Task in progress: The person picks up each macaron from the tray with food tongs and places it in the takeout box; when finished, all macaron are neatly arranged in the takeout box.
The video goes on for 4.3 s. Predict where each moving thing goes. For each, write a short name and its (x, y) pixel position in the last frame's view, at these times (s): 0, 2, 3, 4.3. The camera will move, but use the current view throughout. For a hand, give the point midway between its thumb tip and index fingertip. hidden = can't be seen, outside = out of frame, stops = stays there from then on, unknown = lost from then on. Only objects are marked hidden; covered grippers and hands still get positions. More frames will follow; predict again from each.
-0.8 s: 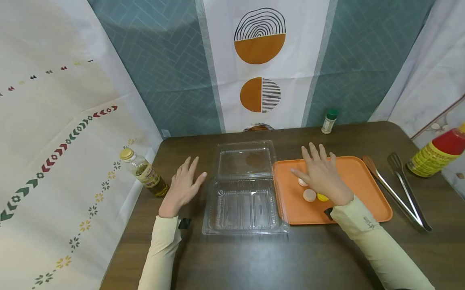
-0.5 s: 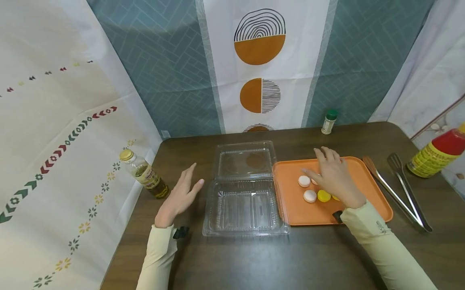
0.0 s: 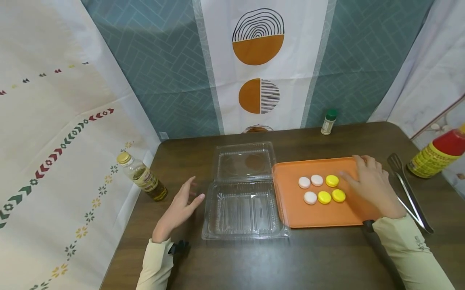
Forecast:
metal food tongs: (403, 196) hidden (383, 190) (371, 189)
left hand: (197, 186) (205, 201) (206, 206) (206, 206)

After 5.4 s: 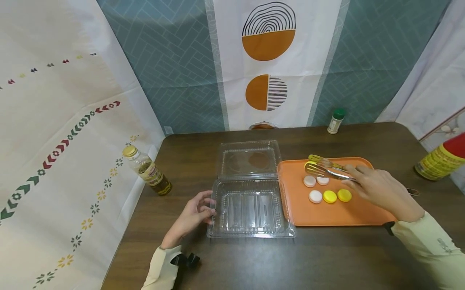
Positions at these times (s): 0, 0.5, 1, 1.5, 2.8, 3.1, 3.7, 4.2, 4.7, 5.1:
metal food tongs: (351, 176) (331, 171) (306, 173) (281, 186) (267, 192) (267, 192) (273, 191) (285, 187) (308, 186) (329, 189)
yellow macaron: (311, 167) (289, 164) (265, 170) (244, 188) (234, 199) stops
right hand: (344, 181) (322, 176) (298, 177) (271, 189) (255, 196) (256, 195) (262, 194) (272, 187) (294, 189) (315, 189)

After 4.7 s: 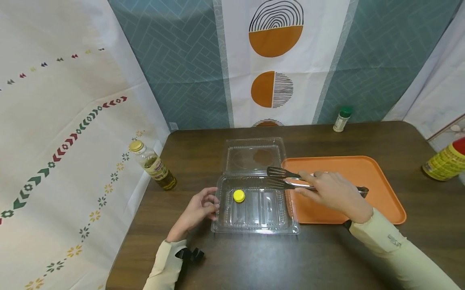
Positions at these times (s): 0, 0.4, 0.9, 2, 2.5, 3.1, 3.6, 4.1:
metal food tongs: (312, 184) (334, 187) (356, 188) (368, 190) (367, 187) (354, 181) (337, 178) (317, 179)
pale pink macaron: hidden hidden hidden (328, 177) (327, 173) (313, 167) (295, 167) (275, 173)
right hand: (298, 186) (320, 187) (341, 186) (352, 187) (354, 186) (337, 179) (321, 178) (304, 181)

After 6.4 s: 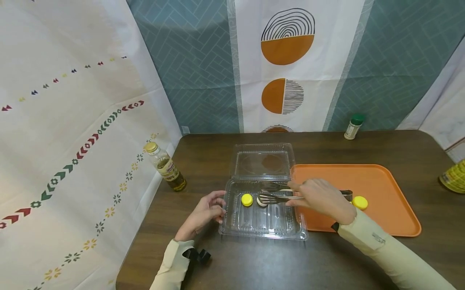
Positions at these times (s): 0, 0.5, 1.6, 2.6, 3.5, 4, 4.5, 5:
metal food tongs: (302, 194) (318, 194) (355, 196) (365, 197) (358, 193) (348, 189) (337, 190) (326, 192)
pale pink macaron: (323, 185) (323, 185) (323, 185) (324, 186) (318, 180) (306, 176) (294, 178) (284, 187)
right hand: (286, 196) (300, 195) (336, 193) (349, 196) (343, 192) (330, 187) (320, 189) (309, 194)

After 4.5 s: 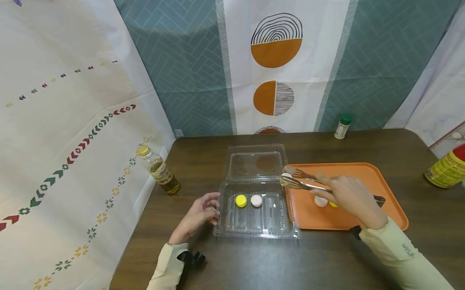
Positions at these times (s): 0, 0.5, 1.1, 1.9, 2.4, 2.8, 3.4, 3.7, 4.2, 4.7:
metal food tongs: (327, 188) (317, 191) (310, 193) (304, 191) (310, 191) (330, 194) (358, 201) (373, 206) (392, 217) (396, 223)
pale pink macaron: (286, 178) (276, 187) (272, 195) (270, 200) stops
right hand: (311, 187) (301, 192) (291, 195) (291, 200) (293, 192) (313, 192) (342, 198) (357, 203) (378, 207) (380, 219)

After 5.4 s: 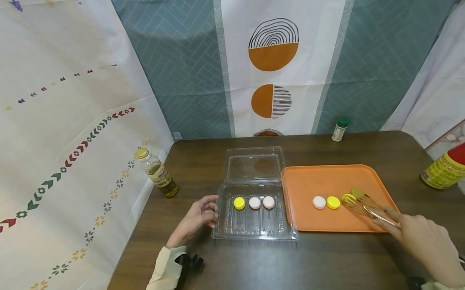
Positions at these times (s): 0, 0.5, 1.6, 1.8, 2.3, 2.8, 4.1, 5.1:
metal food tongs: (393, 221) (391, 214) (332, 192) (323, 190) (296, 198) (279, 212) (294, 205) (338, 201)
yellow macaron: (349, 200) (343, 192) (287, 180) (278, 180) (254, 195) (241, 217) (239, 221) (239, 221)
right hand: (378, 215) (372, 208) (315, 191) (306, 190) (282, 199) (264, 216) (277, 207) (320, 196)

